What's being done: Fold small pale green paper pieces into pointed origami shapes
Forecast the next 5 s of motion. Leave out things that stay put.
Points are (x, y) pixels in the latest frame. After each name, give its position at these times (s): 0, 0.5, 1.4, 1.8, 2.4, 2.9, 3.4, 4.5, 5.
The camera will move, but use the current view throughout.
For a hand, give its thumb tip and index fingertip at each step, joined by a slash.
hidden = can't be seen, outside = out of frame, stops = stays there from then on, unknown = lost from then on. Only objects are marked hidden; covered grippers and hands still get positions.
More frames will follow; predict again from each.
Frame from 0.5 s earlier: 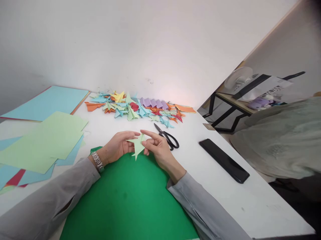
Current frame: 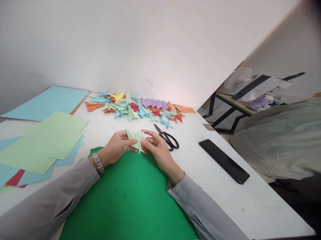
left hand: (141, 141)/(139, 138) (142, 144)/(138, 138) (141, 143)/(140, 139) (140, 138)/(138, 140) (141, 140)/(139, 136) (140, 141)/(138, 140) (139, 141)/(135, 143) (140, 142)/(136, 141) (139, 141)/(135, 140)
right hand: (142, 140)/(141, 132) (139, 144)/(140, 140) (141, 142)/(140, 142) (139, 145)/(136, 143) (142, 139)/(142, 139) (140, 140)/(141, 140) (140, 140)/(142, 142) stops

